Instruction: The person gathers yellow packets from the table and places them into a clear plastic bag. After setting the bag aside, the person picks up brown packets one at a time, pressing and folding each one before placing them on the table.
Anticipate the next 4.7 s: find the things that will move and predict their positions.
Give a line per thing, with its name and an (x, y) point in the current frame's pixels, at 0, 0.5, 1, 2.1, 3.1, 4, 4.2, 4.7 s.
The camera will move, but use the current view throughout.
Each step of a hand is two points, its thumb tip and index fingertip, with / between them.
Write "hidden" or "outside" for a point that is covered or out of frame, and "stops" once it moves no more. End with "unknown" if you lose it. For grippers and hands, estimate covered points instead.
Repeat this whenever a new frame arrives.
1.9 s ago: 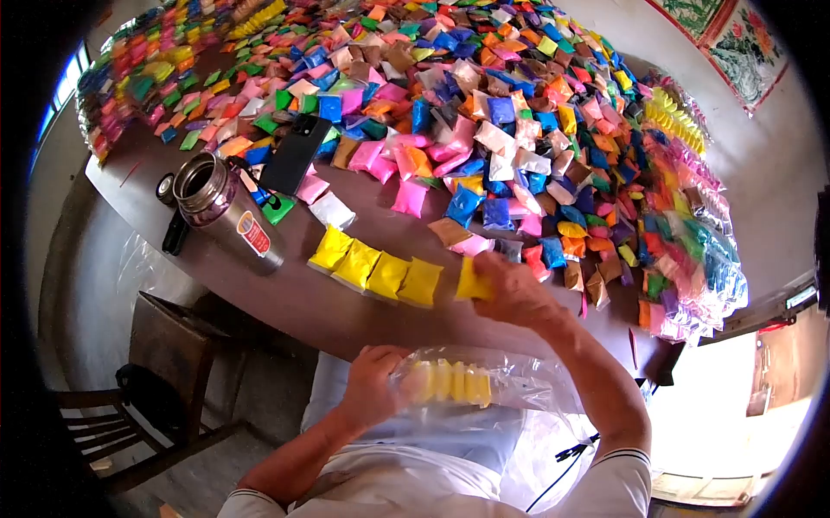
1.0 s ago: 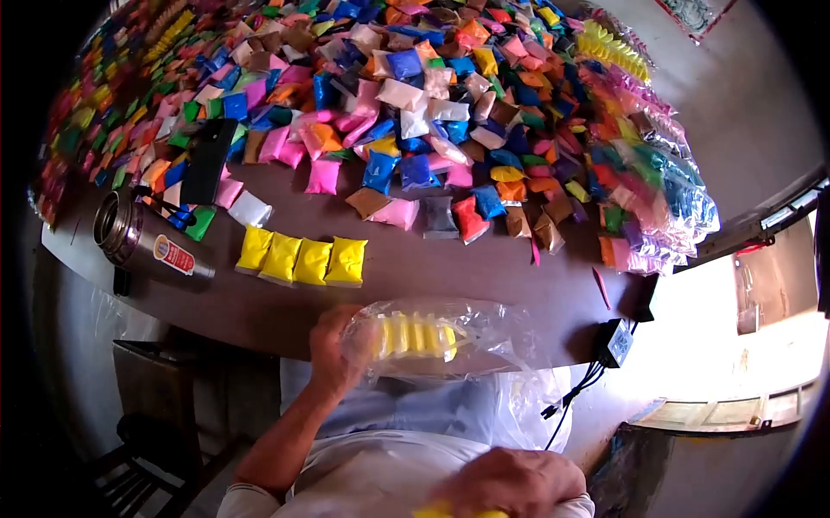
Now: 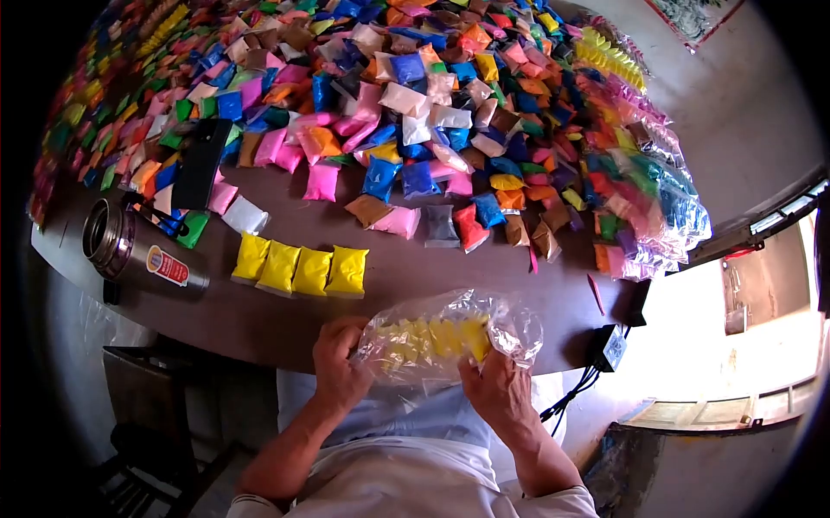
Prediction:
clear plastic bag of yellow packets: (441, 339) (441, 341) (442, 341) (441, 340) (420, 349) (421, 345) (447, 341) (435, 333)
yellow packet pair: (329, 272) (329, 272) (329, 272) (329, 272) (320, 276) (331, 308) (513, 517) (517, 352)
right hand: (465, 357)/(479, 332) (472, 353)/(481, 337) (485, 345)/(490, 359) (614, 327)/(603, 311) (352, 296)/(351, 277) (358, 396)/(289, 234) outside/(475, 465) (504, 373)/(524, 329)

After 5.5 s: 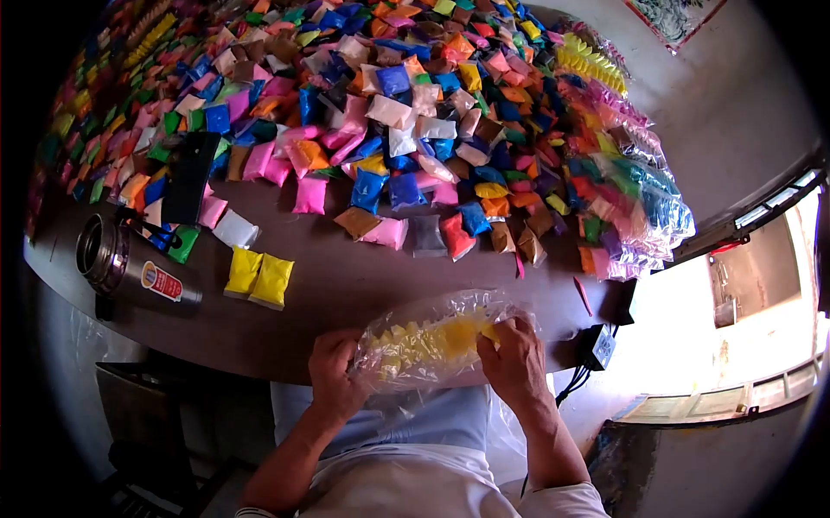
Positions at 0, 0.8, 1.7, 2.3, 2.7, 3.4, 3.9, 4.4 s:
clear plastic bag of yellow packets: (431, 343) (436, 341) (484, 329) (441, 329) (443, 335) (454, 343) (444, 348) (439, 346)
yellow packet: (271, 281) (271, 281) (271, 281) (278, 268) (407, 457) (516, 324) (502, 328) (497, 325)
left hand: (374, 361)/(364, 347) (374, 356)/(364, 341) (379, 354)/(361, 333) (372, 338)/(367, 329) (366, 350)/(355, 339) (375, 358)/(365, 349) stops
right hand: (484, 339)/(495, 328) (496, 337)/(496, 336) (313, 388)/(288, 369) (263, 297)/(265, 281) (448, 470)/(440, 458) (529, 335)/(533, 323) (513, 334)/(515, 326) (508, 335)/(510, 331)

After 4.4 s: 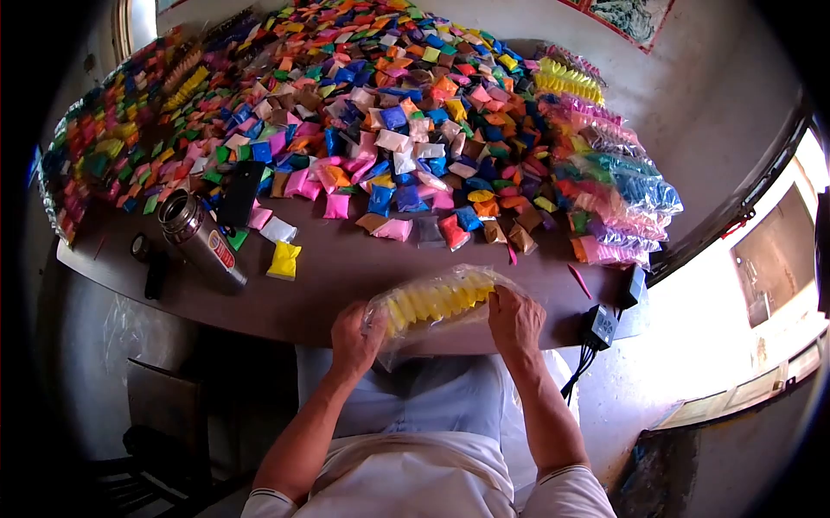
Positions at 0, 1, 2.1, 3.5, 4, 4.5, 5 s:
clear plastic bag of yellow packets: (436, 304) (440, 301) (435, 289) (426, 294) (440, 298) (462, 275) (459, 280)
yellow packet: (284, 260) (284, 260) (284, 260) (284, 260) (284, 260) (283, 262) (298, 247)
left hand: (383, 312)/(377, 311) (379, 308)/(375, 308) (352, 239)/(352, 255) (399, 275)/(391, 276) (400, 278)/(391, 280) (403, 288)/(397, 265) (405, 291)/(401, 284)
right hand: (495, 296)/(498, 295) (493, 317)/(503, 271) (490, 283)/(493, 289) (440, 315)/(436, 288) (432, 260)/(433, 251) (288, 259)/(289, 246) (295, 231)/(298, 227)

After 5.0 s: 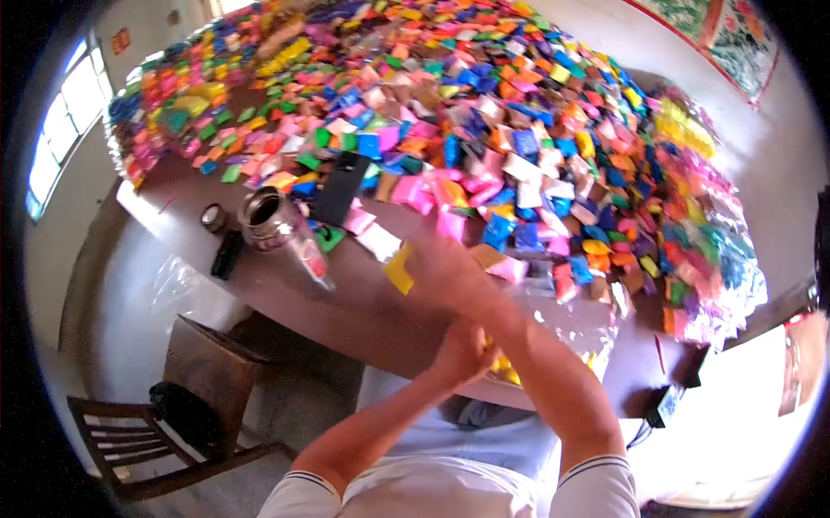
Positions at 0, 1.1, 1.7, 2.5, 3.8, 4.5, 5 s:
clear plastic bag of yellow packets: (564, 343) (545, 359) (547, 362) (545, 364) (545, 366) (541, 373) (550, 372)
yellow packet: (402, 269) (535, 330) (538, 356) (536, 370) (539, 372) hidden hidden
left hand: (507, 341)/(504, 332) (507, 331)/(495, 328) (508, 332)/(497, 329) (509, 331)/(497, 328) (521, 335)/(501, 330) (517, 331)/(495, 333) (528, 335)/(505, 334)
right hand: (408, 259)/(410, 253) (543, 310)/(548, 299) (541, 326)/(540, 322) (534, 358)/(543, 354) (557, 364)/(556, 346) (524, 359)/(523, 345) (570, 358)/(578, 351)

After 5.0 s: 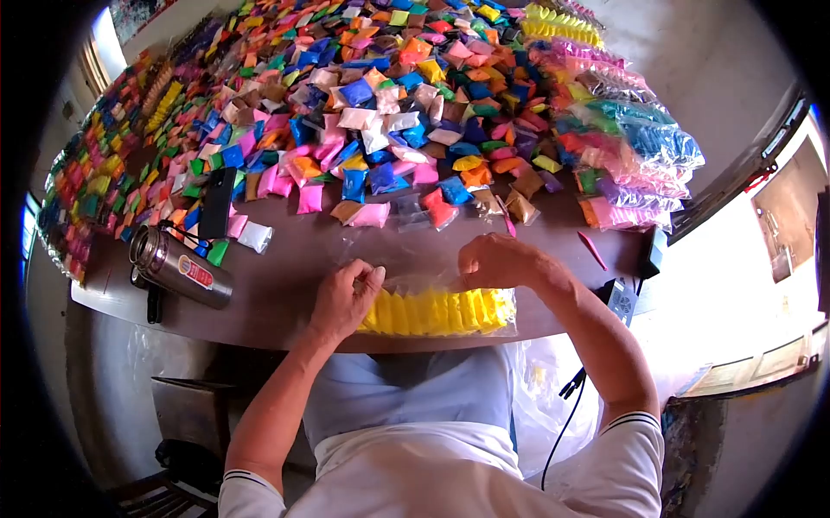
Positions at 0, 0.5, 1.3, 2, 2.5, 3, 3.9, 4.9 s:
clear plastic bag of yellow packets: (434, 304) (440, 307) (439, 313) (437, 319) (436, 314) (421, 312) (418, 316) (422, 319)
left hand: (384, 271)/(372, 279) (411, 267)/(392, 272) (404, 279)/(384, 290) (403, 283)/(382, 296) (400, 277)/(385, 289) (399, 282)/(385, 297) (396, 285)/(379, 296) (416, 310)/(404, 311)
right hand: (452, 283)/(468, 273) (446, 280)/(452, 276) (480, 300)/(489, 281) (486, 307)/(484, 294) (475, 260)/(470, 247) (425, 336)/(433, 307) (421, 337)/(425, 310) (434, 321)/(436, 310)

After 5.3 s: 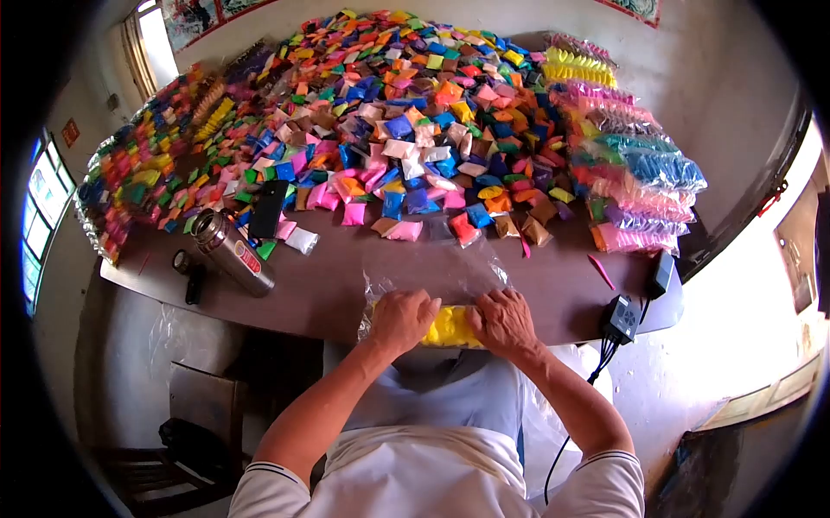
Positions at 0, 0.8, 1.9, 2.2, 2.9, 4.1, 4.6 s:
clear plastic bag of yellow packets: (447, 315) (436, 312) (436, 313) (437, 318) (434, 322) (423, 316) (421, 315)
left hand: (436, 303)/(424, 308) (428, 306)/(417, 307) (421, 312)/(415, 313) (420, 310)/(413, 314) (418, 318)/(416, 309) (359, 347)/(369, 370) (362, 349)/(369, 374)
right hand: (476, 312)/(481, 310) (450, 317)/(460, 310) (464, 246)/(468, 226) (444, 254)/(448, 247) (449, 337)/(449, 333) (448, 333)/(443, 316) (492, 295)/(498, 287)

